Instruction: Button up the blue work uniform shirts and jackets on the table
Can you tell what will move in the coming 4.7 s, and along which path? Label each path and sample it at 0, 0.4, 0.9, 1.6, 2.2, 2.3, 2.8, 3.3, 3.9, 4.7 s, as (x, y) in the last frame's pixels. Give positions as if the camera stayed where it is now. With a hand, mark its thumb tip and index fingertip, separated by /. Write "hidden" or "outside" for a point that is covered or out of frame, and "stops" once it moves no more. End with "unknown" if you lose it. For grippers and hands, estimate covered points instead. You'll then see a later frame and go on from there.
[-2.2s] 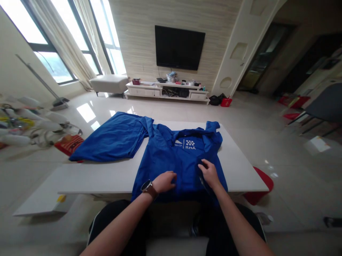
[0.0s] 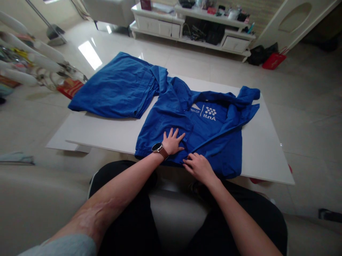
left hand: (184, 149)/(185, 133) (185, 149)/(185, 133) (185, 152)/(185, 133) (182, 162)/(180, 157) (182, 163)/(180, 157) (182, 162)/(180, 157) (182, 162)/(180, 158) (182, 163)/(181, 159) (183, 162)/(181, 158) (176, 159)/(179, 160)
right hand: (184, 165)/(183, 162) (184, 165)/(183, 163) (184, 163)/(183, 164) (184, 164)/(183, 164) (184, 165)/(184, 166) (185, 165)/(185, 167) (184, 165)/(184, 166) (184, 164)/(186, 167) (184, 163)/(184, 166) (192, 167)/(191, 168)

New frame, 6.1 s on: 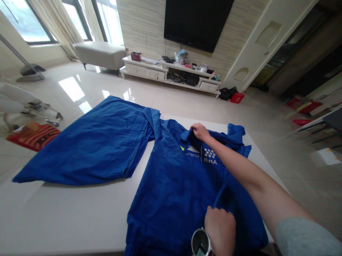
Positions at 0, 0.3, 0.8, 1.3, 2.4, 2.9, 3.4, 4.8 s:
left hand: (229, 223)/(230, 224) (225, 217)/(227, 221) (229, 222)/(231, 224) (230, 222)/(231, 225) (227, 224)/(230, 227) (226, 222)/(228, 225) (225, 222)/(229, 227) (228, 225)/(232, 230)
right hand: (194, 129)/(190, 130) (193, 114)/(190, 109) (220, 136)/(220, 134) (228, 129)/(231, 133) (193, 137)/(196, 135) unknown

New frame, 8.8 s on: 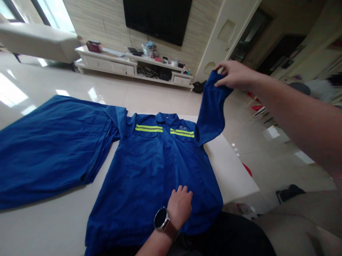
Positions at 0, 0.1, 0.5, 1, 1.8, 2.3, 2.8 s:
blue work jacket with yellow stripes: (161, 172) (159, 173) (155, 175) (160, 169) (159, 169) (151, 169) (156, 168)
left hand: (189, 203)/(191, 198) (190, 205)/(191, 199) (183, 206)/(184, 198) (179, 203)/(181, 196) (189, 198)/(191, 194) (184, 194)/(190, 186) (186, 191)/(190, 184)

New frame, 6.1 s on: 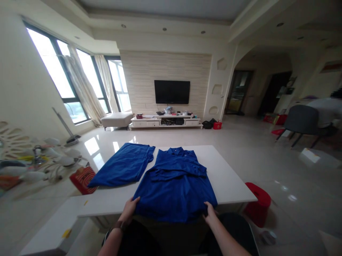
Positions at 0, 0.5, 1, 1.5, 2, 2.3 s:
blue work jacket with yellow stripes: (175, 182) (169, 203) (171, 187) (171, 189) (185, 180) (200, 166)
left hand: (139, 197)/(144, 197) (114, 219)/(117, 219) (126, 171)/(131, 167) (161, 199)/(160, 191) (172, 175)/(175, 167) (171, 177)/(176, 174)

